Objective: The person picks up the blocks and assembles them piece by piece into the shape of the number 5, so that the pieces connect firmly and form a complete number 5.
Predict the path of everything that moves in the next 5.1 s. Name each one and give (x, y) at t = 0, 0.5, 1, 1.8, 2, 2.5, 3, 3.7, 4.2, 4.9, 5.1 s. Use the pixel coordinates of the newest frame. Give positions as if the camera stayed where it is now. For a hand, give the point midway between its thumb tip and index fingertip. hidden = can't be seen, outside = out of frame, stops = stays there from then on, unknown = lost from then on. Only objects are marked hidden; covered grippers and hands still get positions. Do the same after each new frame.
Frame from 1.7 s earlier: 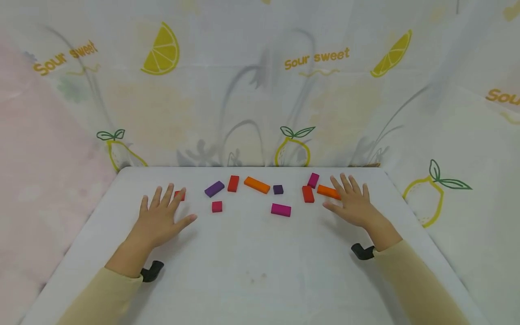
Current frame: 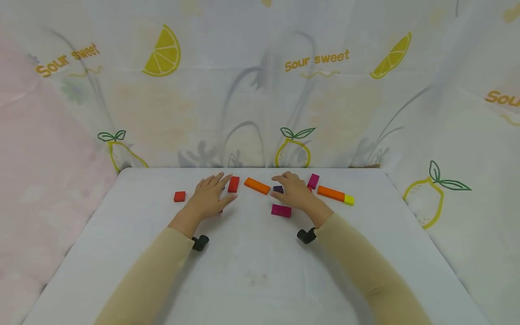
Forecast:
red rectangular block: (233, 184) (233, 184) (233, 184) (235, 184) (237, 184) (242, 185) stops
left hand: (229, 186) (230, 183) (231, 178) (230, 184) (232, 185) (238, 186) stops

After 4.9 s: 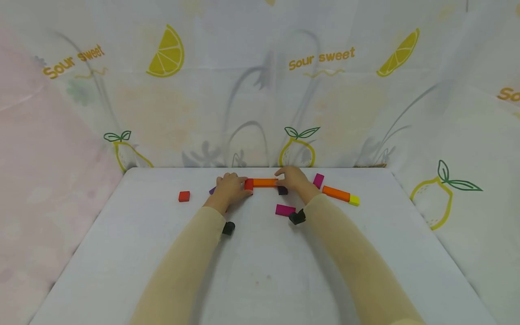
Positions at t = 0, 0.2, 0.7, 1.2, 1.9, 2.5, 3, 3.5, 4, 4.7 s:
right hand: (271, 180) (277, 184) (281, 190) (282, 184) stops

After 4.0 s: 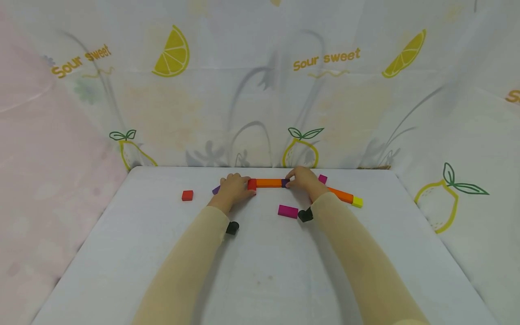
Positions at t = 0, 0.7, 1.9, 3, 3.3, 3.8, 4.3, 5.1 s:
purple rectangular block: (216, 190) (216, 190) (216, 190) (222, 188) (222, 189) (222, 190) (228, 193) (243, 201)
long orange block: (341, 196) (341, 196) (341, 196) (338, 194) (338, 195) (337, 195) (333, 190) (301, 193)
left hand: (248, 187) (248, 186) (219, 187) (213, 192) (212, 193) (212, 194) (219, 197) (235, 206)
right hand: (282, 183) (282, 183) (314, 185) (338, 196) (338, 197) (338, 197) (334, 194) (300, 195)

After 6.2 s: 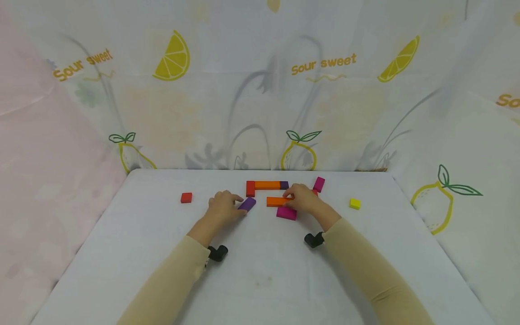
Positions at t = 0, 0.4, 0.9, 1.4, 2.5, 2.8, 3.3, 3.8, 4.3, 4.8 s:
long orange block: (279, 201) (279, 202) (277, 203) (274, 206) (271, 206) stops

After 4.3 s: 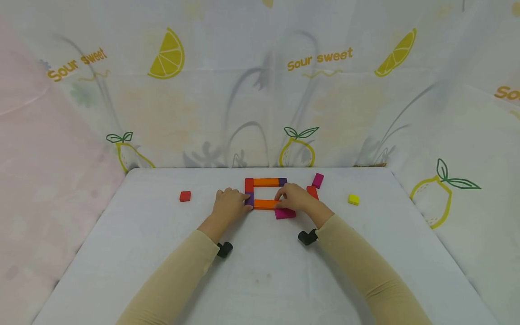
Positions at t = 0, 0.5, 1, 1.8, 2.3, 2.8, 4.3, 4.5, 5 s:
small yellow cube: (353, 199) (353, 199) (353, 199) (353, 199) (353, 199) (353, 199) (353, 198) (353, 199) (345, 191)
right hand: (270, 205) (270, 206) (270, 206) (272, 205) (272, 206) (278, 198) (350, 200) (350, 201) (340, 194)

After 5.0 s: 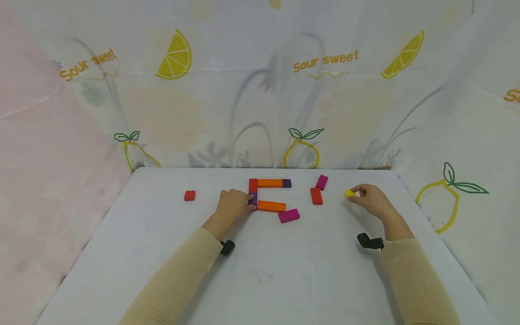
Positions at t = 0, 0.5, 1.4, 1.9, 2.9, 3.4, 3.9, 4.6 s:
small yellow cube: (349, 193) (318, 195) (293, 202) (291, 203) (290, 207) stops
right hand: (344, 196) (315, 196) (287, 203) (286, 203) (287, 207) (287, 207) (286, 207) (291, 209)

